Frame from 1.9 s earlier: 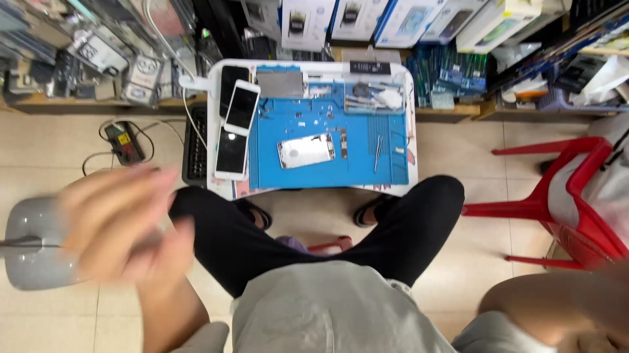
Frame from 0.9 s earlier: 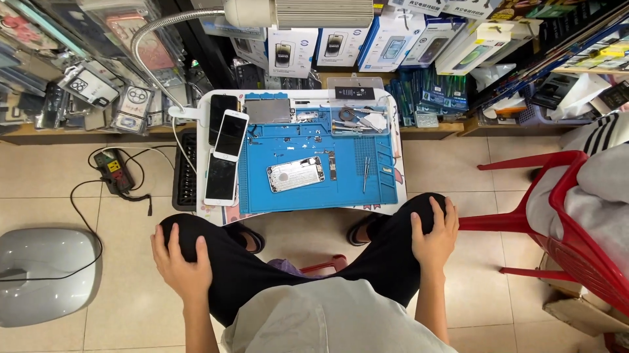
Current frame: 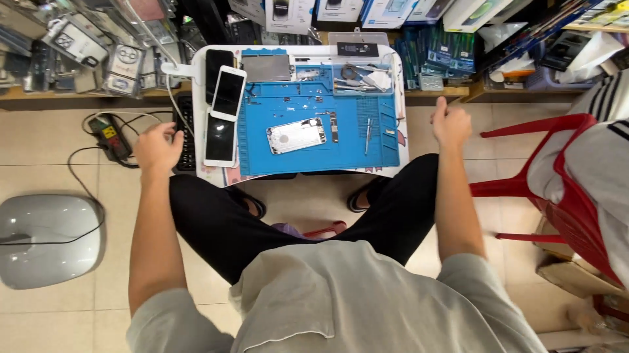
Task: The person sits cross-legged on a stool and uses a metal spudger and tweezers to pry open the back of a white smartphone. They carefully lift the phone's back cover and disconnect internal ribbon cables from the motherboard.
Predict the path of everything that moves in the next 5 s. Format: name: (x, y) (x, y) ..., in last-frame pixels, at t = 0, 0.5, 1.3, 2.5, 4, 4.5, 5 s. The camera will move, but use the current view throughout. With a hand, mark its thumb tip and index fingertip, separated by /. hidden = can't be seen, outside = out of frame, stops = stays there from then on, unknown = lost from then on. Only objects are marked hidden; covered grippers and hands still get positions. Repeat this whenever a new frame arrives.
left hand: (182, 132)/(174, 126) (180, 129)/(170, 144) (179, 136)/(178, 140) (174, 145)/(175, 154) (173, 147)/(173, 157) (175, 141)/(175, 152) (172, 142)/(174, 151)
right hand: (440, 100)/(435, 119) (444, 106)/(448, 115) (435, 112)/(432, 119) (428, 116)/(427, 118) (433, 121)/(431, 123) (428, 118)/(432, 121) (428, 110)/(429, 117)

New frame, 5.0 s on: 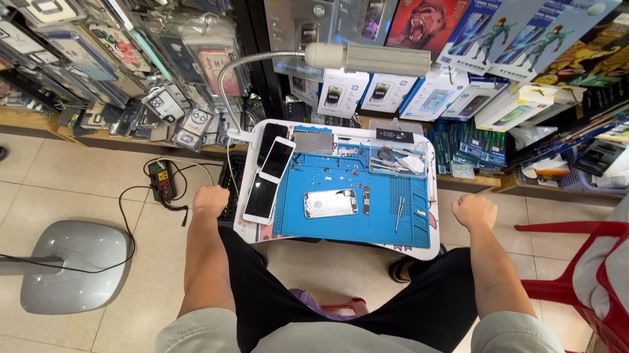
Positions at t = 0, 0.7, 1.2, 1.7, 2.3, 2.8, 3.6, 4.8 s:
metal tweezers: (400, 214) (400, 214) (400, 214) (400, 214) (400, 214) (400, 214) (398, 210) (375, 198)
left hand: (218, 199)/(217, 208) (212, 197)/(211, 204) (219, 195)/(218, 201) (218, 197)/(214, 200) (213, 197)/(213, 205) (215, 185)/(207, 199) (323, 220)/(327, 193) (317, 217)/(326, 191)
right hand: (459, 203)/(460, 210) (469, 209)/(470, 214) (464, 208)/(470, 216) (461, 202)/(470, 208) (461, 201)/(469, 206) (463, 203)/(469, 202) (391, 216)/(393, 211) (367, 196)/(364, 193)

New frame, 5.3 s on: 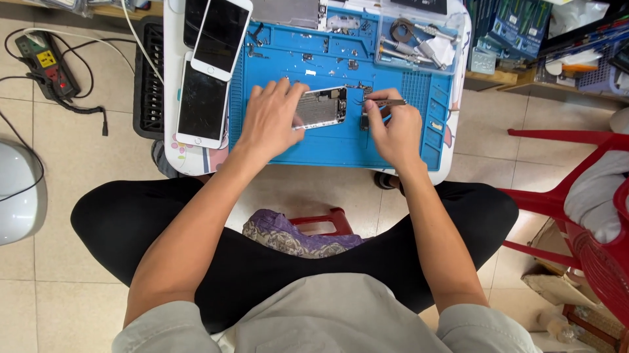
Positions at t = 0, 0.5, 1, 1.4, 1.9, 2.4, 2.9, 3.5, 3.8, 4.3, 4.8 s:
silver-white phone back housing: (313, 109) (323, 113) (324, 115) (325, 114) (326, 114) (327, 112) (329, 115) stops
metal tweezers: (384, 103) (372, 143) (374, 149) (372, 147) (370, 148) (354, 139) stops
left hand: (296, 131)/(305, 93) (301, 127)/(314, 101) (307, 126)/(318, 104) (314, 125)/(319, 104) (316, 124)/(318, 104) (319, 125)/(319, 101) (316, 124)/(318, 102) stops
right hand: (371, 103)/(368, 101) (360, 144)/(359, 139) (362, 145)/(360, 143) (360, 146)/(357, 143) (358, 147)/(356, 143) (346, 137)/(344, 135) (338, 134)/(337, 134) stops

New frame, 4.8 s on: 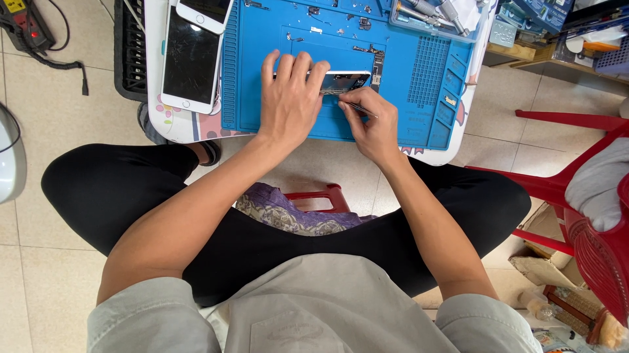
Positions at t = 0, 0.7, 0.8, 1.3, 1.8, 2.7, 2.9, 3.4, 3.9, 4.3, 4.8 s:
metal tweezers: (357, 107) (350, 110) (351, 110) (403, 109) (434, 116) (433, 92) stops
gray precision screwdriver: hidden hidden hidden hidden (455, 11) (450, 8) (451, 11) (458, 12) (363, 82) (360, 75) (356, 75)
left hand: (314, 90)/(322, 67) (312, 87)/(322, 67) (311, 86)/(322, 67) (312, 88)/(322, 68) (318, 86)/(330, 64) (321, 78)/(336, 58) (319, 75)/(335, 58) (322, 78)/(335, 55) (324, 85)/(336, 60) stops
right hand: (343, 102)/(341, 102) (342, 103)/(340, 102) (342, 104)/(339, 102) (389, 94)/(388, 93) (431, 108)/(424, 99) (454, 20)/(461, 8) (453, 18)/(459, 12) (466, 9)/(468, 9) (361, 75)/(362, 74) (354, 71)/(357, 73) (350, 75)/(357, 74)

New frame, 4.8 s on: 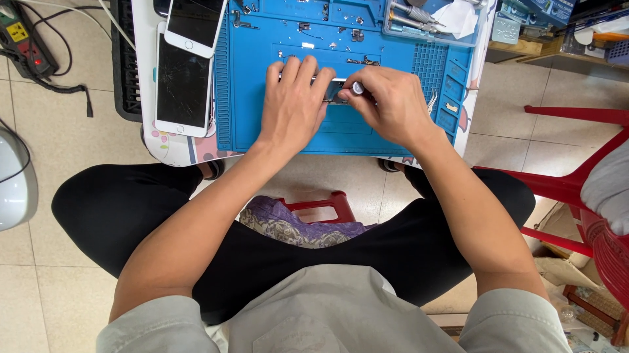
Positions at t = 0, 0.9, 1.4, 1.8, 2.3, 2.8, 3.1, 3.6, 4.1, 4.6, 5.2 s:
metal tweezers: (429, 108) (429, 108) (429, 108) (429, 108) (429, 108) (429, 108) (429, 108) (429, 108) (429, 108) (411, 130) (342, 141)
gray precision screwdriver: (349, 92) (342, 89) (333, 86) (336, 86) (334, 84) (343, 85) (453, 39) outside (442, 15) stops
left hand: (322, 98)/(327, 76) (320, 94)/(323, 76) (318, 95)/(310, 82) (320, 100)/(312, 80) (316, 98)/(312, 78) (318, 99)/(312, 82) (321, 97)/(314, 84) (321, 97)/(315, 82) (292, 84)/(310, 85) (289, 86)/(309, 85) (295, 83)/(314, 79)
right hand: (343, 91)/(351, 90) (336, 84)/(339, 84) (341, 83)/(333, 79) (338, 80)/(333, 72) (333, 79)/(328, 67) (342, 79)/(332, 63) (471, 20)/(456, 10) (486, 19)/(481, 4) (458, 23)/(458, 8) (418, 104)/(434, 119) (353, 127)/(350, 121)

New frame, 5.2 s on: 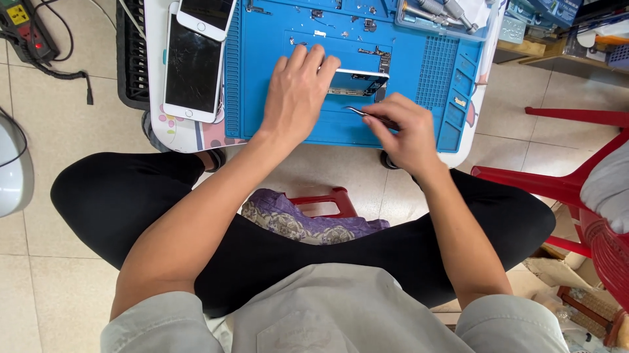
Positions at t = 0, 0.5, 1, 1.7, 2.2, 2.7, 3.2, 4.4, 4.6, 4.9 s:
metal tweezers: (372, 117) (362, 103) (355, 100) (351, 99) (389, 75) outside outside outside outside (438, 26)
left hand: (309, 70)/(328, 66) (309, 70)/(329, 66) (311, 71)/(329, 67) (313, 71)/(328, 67) (308, 74)/(323, 80) (316, 83)/(325, 82) (313, 85)/(325, 88) (312, 93)/(326, 86) (335, 93)/(328, 81) (347, 76)/(342, 65)
right hand: (366, 116)/(363, 110) (357, 104)/(353, 98) (355, 100)/(350, 98) (354, 99)/(346, 97) (420, 87)/(401, 91) (375, 3)/(364, 4) outside outside outside (418, 36)/(419, 32)

